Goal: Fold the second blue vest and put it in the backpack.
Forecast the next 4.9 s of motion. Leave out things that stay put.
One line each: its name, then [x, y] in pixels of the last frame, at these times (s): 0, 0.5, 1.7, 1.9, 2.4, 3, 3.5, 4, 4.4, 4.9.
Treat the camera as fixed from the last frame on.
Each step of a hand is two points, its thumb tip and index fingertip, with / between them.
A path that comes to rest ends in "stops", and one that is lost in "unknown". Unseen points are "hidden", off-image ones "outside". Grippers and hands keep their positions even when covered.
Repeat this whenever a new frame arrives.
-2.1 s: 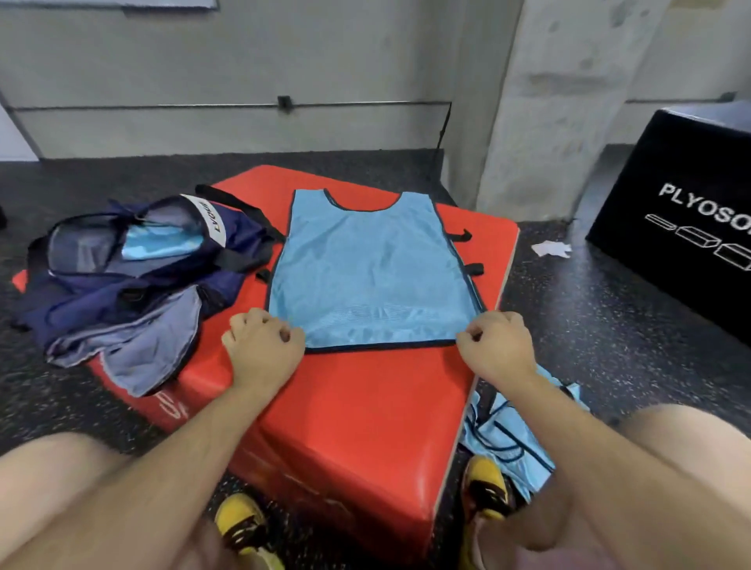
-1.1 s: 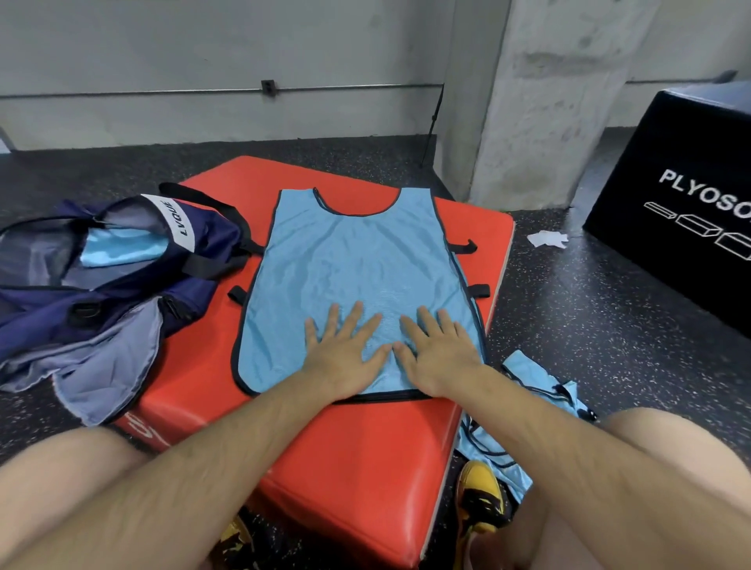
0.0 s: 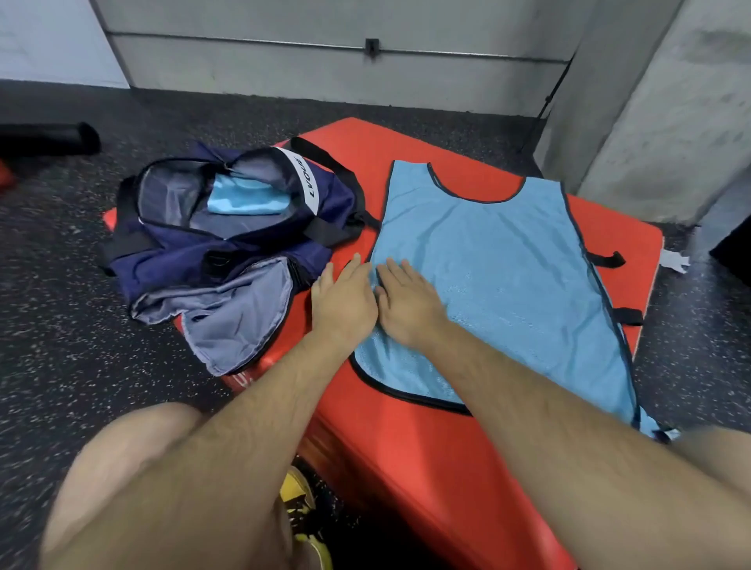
light blue vest with black trim: [493, 294] [493, 294] [493, 294] [493, 294] [493, 294] [493, 294] [502, 302] [492, 294] [501, 291] [514, 331]
left hand: [364, 283]/[366, 258] [362, 282]/[354, 262] [393, 300]/[384, 273] [416, 299]/[412, 268] [493, 325]/[487, 288] [587, 420]/[588, 367] [583, 419]/[572, 407] [400, 381]/[424, 348] [388, 325]/[380, 342] [403, 258]/[368, 280]
right hand: [381, 287]/[383, 263] [374, 296]/[381, 267] [419, 306]/[424, 278] [434, 308]/[439, 281] [514, 327]/[520, 300] [585, 390]/[583, 353] [594, 428]/[585, 400] [633, 419]/[605, 397] [666, 366]/[680, 390] [745, 323]/[742, 330]

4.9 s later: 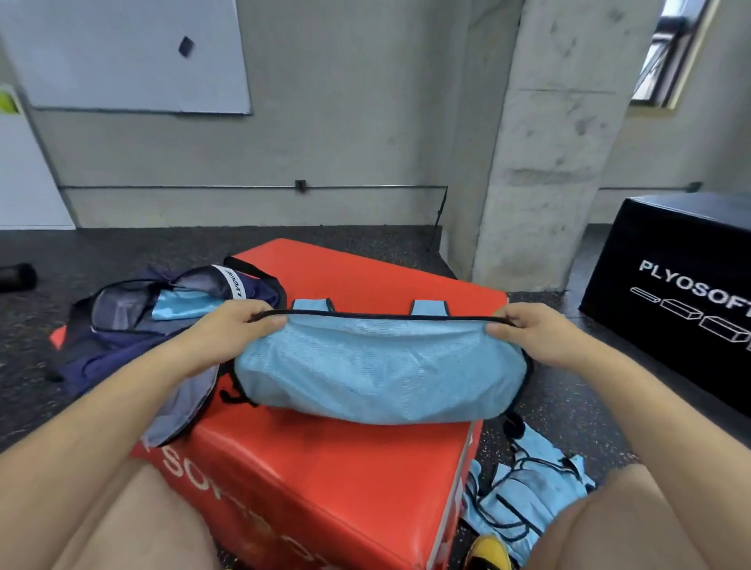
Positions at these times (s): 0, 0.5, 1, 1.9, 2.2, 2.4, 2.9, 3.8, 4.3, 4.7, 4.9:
light blue vest with black trim: [381, 364] [371, 368] [369, 371] [363, 282] [366, 237] [372, 250] [369, 297] [369, 328] [368, 341] [369, 351] [377, 367]
left hand: [286, 318]/[266, 335] [298, 306]/[290, 315] [297, 307]/[297, 314] [291, 226]/[294, 222] [264, 194]/[291, 202] [269, 202]/[284, 188] [268, 225]/[288, 231] [301, 371]/[305, 368] [345, 369]/[333, 347] [374, 360]/[365, 339] [381, 377]/[371, 353]
right hand: [485, 328]/[487, 333] [445, 306]/[455, 314] [434, 308]/[440, 314] [441, 235]/[440, 230] [469, 207]/[446, 210] [482, 199]/[468, 188] [466, 227]/[455, 232] [441, 367]/[440, 372] [410, 374]/[416, 357] [382, 360]/[389, 340] [391, 374]/[397, 352]

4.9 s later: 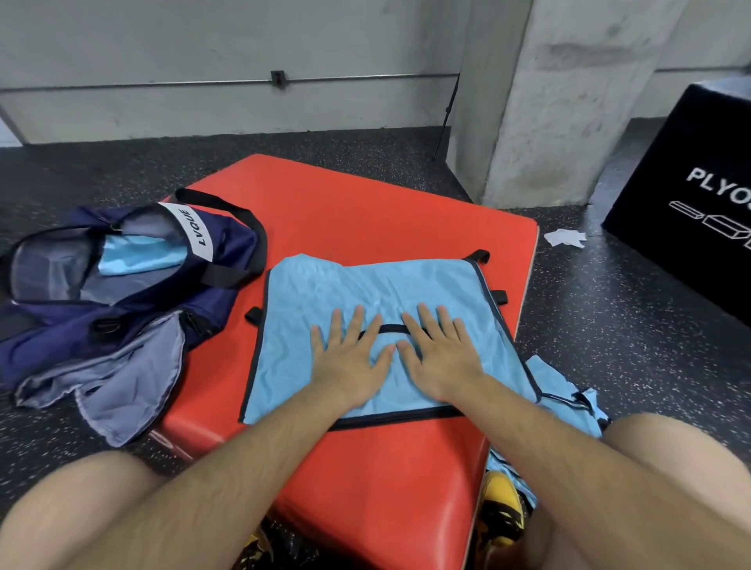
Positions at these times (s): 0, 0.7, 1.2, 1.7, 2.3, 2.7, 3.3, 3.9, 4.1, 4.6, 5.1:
light blue vest with black trim: [385, 335] [387, 340] [384, 336] [385, 343] [381, 341] [381, 347] [381, 347] [397, 341] [392, 340] [385, 347] [384, 354]
left hand: [390, 346]/[376, 313] [274, 293]/[277, 291] [247, 273]/[259, 263] [265, 308]/[262, 298] [285, 306]/[291, 284] [325, 299]/[309, 280] [392, 295]/[383, 274] [458, 280]/[454, 261] [459, 285]/[457, 262] [466, 288]/[457, 263] [453, 305]/[461, 282]
right hand: [403, 342]/[409, 311] [298, 289]/[303, 264] [283, 298]/[289, 271] [276, 319]/[283, 295] [286, 305]/[285, 290] [341, 302]/[342, 279] [402, 293]/[401, 271] [478, 273]/[476, 265] [471, 271]/[469, 250] [489, 267]/[498, 244] [455, 297]/[461, 264]

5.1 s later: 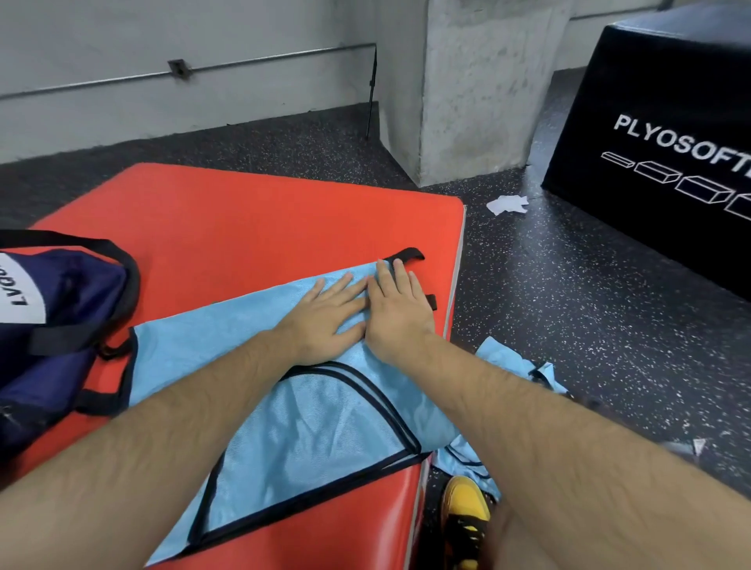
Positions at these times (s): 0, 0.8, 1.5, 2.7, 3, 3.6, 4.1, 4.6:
light blue vest with black trim: [296, 394] [306, 340] [288, 372] [261, 372] [250, 389] [251, 389] [259, 377] [262, 367]
left hand: [366, 323]/[376, 290] [257, 311]/[260, 284] [236, 426]/[229, 379] [231, 461]/[246, 412] [208, 492]/[230, 460] [124, 550]/[136, 519] [131, 404]/[105, 447] [143, 421]/[145, 421]
right hand: [369, 311]/[373, 268] [265, 320]/[271, 290] [247, 435]/[251, 384] [299, 464]/[297, 402] [341, 503]/[330, 458] [348, 479]/[352, 456] [348, 369]/[357, 364] [359, 375]/[345, 380]

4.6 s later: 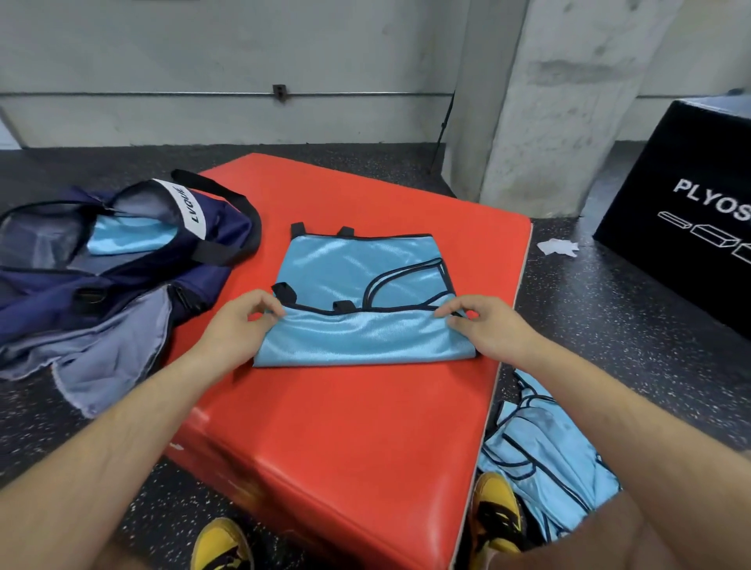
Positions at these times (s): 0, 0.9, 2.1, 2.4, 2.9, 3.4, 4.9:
light blue vest with black trim: [366, 300] [380, 322] [381, 326] [382, 329] [381, 329] [380, 328] [344, 327]
left hand: [275, 318]/[281, 314] [292, 282]/[307, 267] [351, 294]/[345, 271] [349, 291]/[348, 268] [348, 292]/[347, 271] [349, 294]/[342, 278] [327, 313]/[316, 286]
right hand: [447, 317]/[436, 317] [462, 288]/[450, 283] [361, 285]/[349, 269] [373, 274]/[366, 258] [377, 274]/[357, 266] [361, 282]/[340, 258] [367, 307]/[377, 286]

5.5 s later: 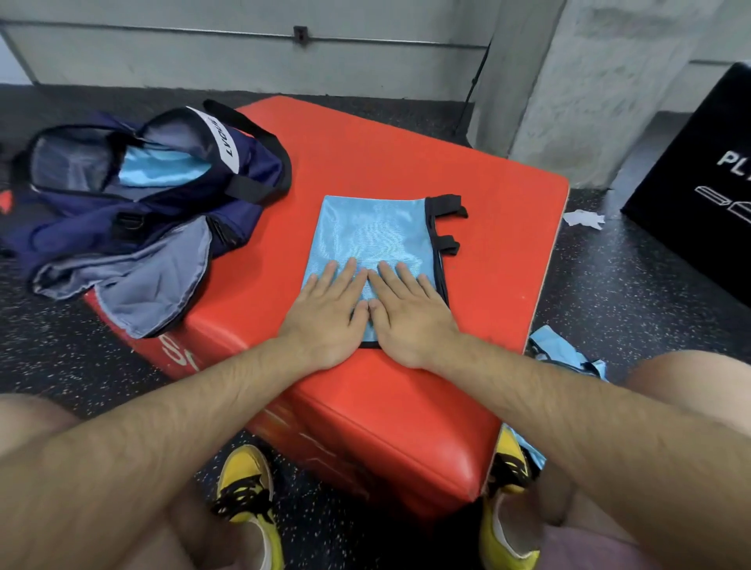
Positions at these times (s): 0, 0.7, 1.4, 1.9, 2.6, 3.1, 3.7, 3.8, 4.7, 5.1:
light blue vest with black trim: [373, 264] [375, 266] [379, 260] [386, 264] [388, 270] [382, 283] [372, 277] [372, 277] [381, 274] [397, 281]
left hand: [362, 300]/[363, 263] [371, 337]/[377, 287] [331, 321]/[348, 309] [338, 266]/[332, 241] [327, 270]/[342, 251] [316, 280]/[333, 259] [321, 262]/[332, 243] [322, 259]/[324, 237] [379, 266]/[389, 239] [387, 266]/[376, 256]
right hand: [374, 300]/[374, 268] [394, 322]/[388, 278] [412, 314]/[412, 310] [418, 258]/[432, 222] [450, 245]/[427, 240] [441, 280]/[422, 272] [408, 272]/[413, 248] [410, 270]/[420, 245] [383, 275]/[400, 264] [414, 265]/[395, 242]

